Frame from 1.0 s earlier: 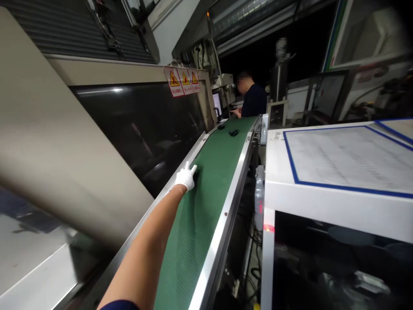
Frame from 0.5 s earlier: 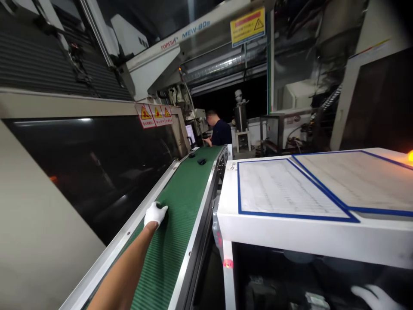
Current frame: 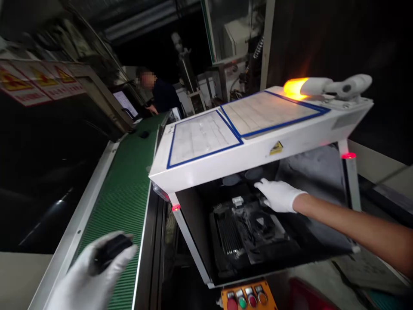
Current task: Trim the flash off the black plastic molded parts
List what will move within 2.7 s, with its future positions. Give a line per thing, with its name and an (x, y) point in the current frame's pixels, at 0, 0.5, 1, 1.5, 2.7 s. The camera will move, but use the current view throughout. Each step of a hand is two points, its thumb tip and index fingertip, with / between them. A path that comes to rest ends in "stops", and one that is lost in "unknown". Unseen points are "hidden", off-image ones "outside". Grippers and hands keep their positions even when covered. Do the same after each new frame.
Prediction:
black plastic molded part: (112, 250) (239, 199) (244, 195) hidden hidden
left hand: (145, 250)/(136, 240) (239, 203)/(237, 194) (244, 200)/(243, 192) (244, 201)/(242, 195) (248, 204)/(243, 194)
right hand: (266, 198)/(256, 185) (270, 200)/(262, 188) stops

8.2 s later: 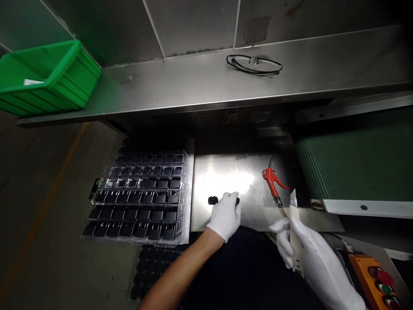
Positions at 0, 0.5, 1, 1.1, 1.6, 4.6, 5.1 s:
black plastic molded part: (213, 201) (212, 199) (224, 203) (228, 204) (243, 221) hidden hidden
white-handled trimming knife: (296, 232) (301, 243) (289, 228) (290, 229) (296, 233) (284, 275) (283, 274)
left hand: (239, 204)/(237, 196) (233, 205)/(228, 193) unknown
right hand: (291, 215)/(272, 231) (297, 223)/(279, 236) (289, 225)/(273, 223) (286, 223)/(273, 221) (290, 231)/(275, 230) (261, 255)/outside (311, 282)/(259, 271)

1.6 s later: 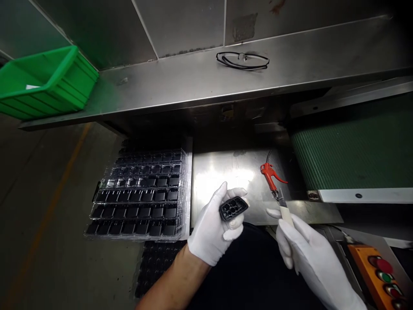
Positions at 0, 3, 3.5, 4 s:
white-handled trimming knife: (286, 219) (264, 247) (265, 247) (276, 247)
right hand: (279, 216)/(269, 218) (242, 229)/(280, 307) (286, 249)/(246, 249) (319, 238)/(252, 257)

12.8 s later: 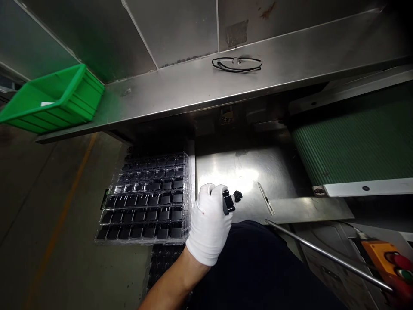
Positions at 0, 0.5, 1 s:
black plastic molded part: (228, 202) (228, 202) (245, 210)
left hand: (222, 199)/(225, 189) (222, 199)/(223, 190) (238, 207)/(243, 201)

